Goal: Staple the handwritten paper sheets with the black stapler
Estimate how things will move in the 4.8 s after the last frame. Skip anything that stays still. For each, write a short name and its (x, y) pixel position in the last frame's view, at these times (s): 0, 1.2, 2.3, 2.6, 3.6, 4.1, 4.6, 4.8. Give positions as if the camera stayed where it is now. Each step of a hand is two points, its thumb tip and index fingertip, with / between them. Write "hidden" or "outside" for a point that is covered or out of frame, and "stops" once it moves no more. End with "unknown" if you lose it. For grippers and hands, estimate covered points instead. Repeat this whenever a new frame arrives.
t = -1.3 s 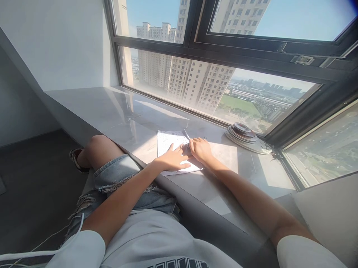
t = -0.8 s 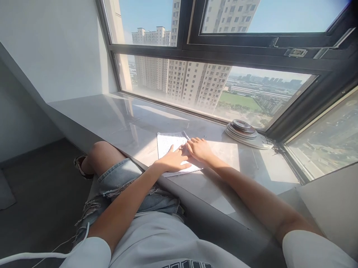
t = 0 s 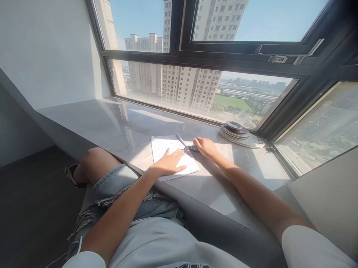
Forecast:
black stapler: (194, 148) (194, 146) (158, 138) (158, 138) (158, 138) (203, 140) (201, 147) (194, 147)
handwritten paper sheets: (171, 156) (183, 166) stops
left hand: (186, 166)/(188, 154) (146, 147)/(144, 142) (140, 143)/(143, 141) (135, 141)/(141, 141) (174, 156)/(175, 150) (173, 156)/(172, 145) unknown
right hand: (194, 140)/(197, 146) (191, 146)/(192, 145) (169, 142)/(167, 136) (158, 143)/(155, 134) (184, 139)/(181, 134) (184, 152)/(184, 151) (186, 149)/(183, 146) (189, 146)/(182, 147)

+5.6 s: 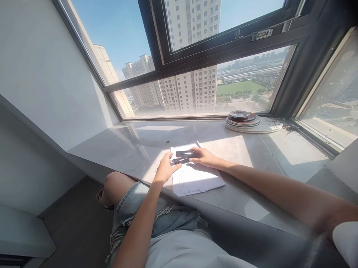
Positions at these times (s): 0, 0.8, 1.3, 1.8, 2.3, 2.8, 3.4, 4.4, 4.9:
strip of staples: hidden hidden hidden (172, 160) (180, 166) (182, 169) (185, 165) (206, 139) (207, 138)
left hand: (180, 164)/(174, 154) (163, 157)/(170, 153) (167, 159)/(172, 155) (171, 159)/(172, 156) (183, 159)/(184, 167) (190, 168)/(187, 175) (190, 167)/(187, 172) (188, 165)/(188, 171) (170, 148)/(172, 153)
right hand: (190, 157)/(188, 155) (190, 163)/(185, 158) (194, 163)/(184, 161) (193, 155)/(190, 150) (190, 157)/(190, 155) (190, 174)/(184, 173) (189, 168)/(185, 168) (208, 140)/(206, 141) (214, 142)/(211, 139)

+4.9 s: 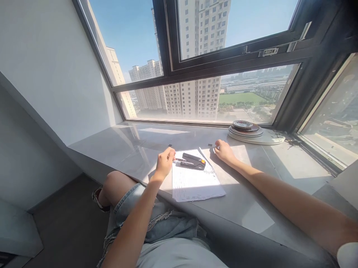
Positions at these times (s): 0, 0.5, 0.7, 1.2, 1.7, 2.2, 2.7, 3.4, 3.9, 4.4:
strip of staples: (170, 145) (171, 148) (171, 149) (171, 151) (177, 154) (176, 158) (176, 159) hidden hidden hidden
left hand: (174, 152)/(176, 157) (173, 151)/(175, 148) (171, 154)/(174, 152) (169, 152)/(173, 152) (177, 155)/(180, 154) (179, 160)/(180, 157) (179, 161)/(181, 160) (178, 163)/(178, 156) (180, 170)/(179, 156) unknown
right hand: (217, 149)/(214, 146) (215, 150)/(211, 149) (214, 150)/(209, 151) (200, 161)/(196, 161) (196, 163)/(195, 161) stops

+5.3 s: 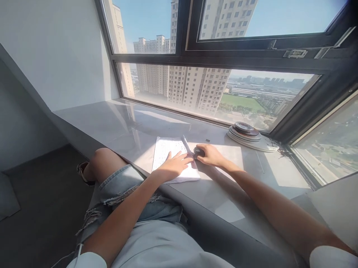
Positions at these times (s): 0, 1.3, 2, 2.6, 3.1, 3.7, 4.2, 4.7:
black stapler: (199, 153) (197, 156) (195, 157) (194, 157) (194, 157) (193, 158) (196, 155) (212, 155)
handwritten paper sheets: (175, 158) (174, 161) (179, 160) stops
left hand: (186, 164)/(193, 160) (193, 170)/(201, 164) (198, 179)/(200, 165) (200, 177)/(202, 164) (199, 176)/(201, 166) (199, 176)/(202, 166) (198, 176)/(200, 165) (197, 173)/(199, 161)
right hand: (199, 156)/(202, 154) (193, 148)/(201, 157) (193, 149)/(200, 157) (192, 150)/(198, 157) (192, 150)/(198, 157) (190, 153)/(196, 157) (190, 157)/(193, 155) (209, 156)/(213, 155)

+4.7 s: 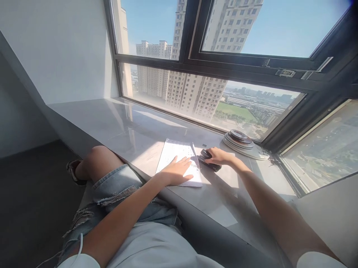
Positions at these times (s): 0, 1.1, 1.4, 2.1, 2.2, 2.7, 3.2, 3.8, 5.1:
black stapler: (209, 159) (213, 165) (213, 165) (213, 165) (213, 165) (213, 165) (213, 165) (195, 160) (192, 161)
handwritten paper sheets: (179, 162) (186, 171) stops
strip of staples: (204, 145) (204, 146) (203, 146) (182, 141) (179, 140) (166, 137) stops
left hand: (194, 177)/(195, 165) (154, 150)/(153, 146) (153, 150)/(153, 146) unknown

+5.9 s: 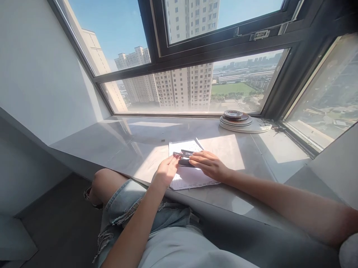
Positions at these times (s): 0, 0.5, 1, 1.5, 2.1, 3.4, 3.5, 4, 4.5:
strip of staples: hidden (181, 167) (175, 156) (190, 161) (206, 138) hidden hidden hidden hidden
strip of staples: (163, 140) (163, 140) (163, 140) (163, 140) (162, 141) (170, 146) (171, 149) stops
left hand: (173, 155)/(181, 152) (177, 158)/(180, 156) (178, 153)/(173, 151) (196, 162)/(187, 154) (165, 143)/(167, 142) (169, 142)/(171, 144) (172, 145)/(174, 146) (173, 150)/(171, 148) (172, 149)/(175, 150)
right hand: (199, 164)/(188, 164) (200, 160)/(192, 160) (192, 161)/(194, 156) (192, 165)/(190, 162) (205, 140)/(204, 139) (199, 146)/(197, 146) (193, 153)/(193, 151) (192, 156)/(193, 155) (192, 156)/(193, 156)

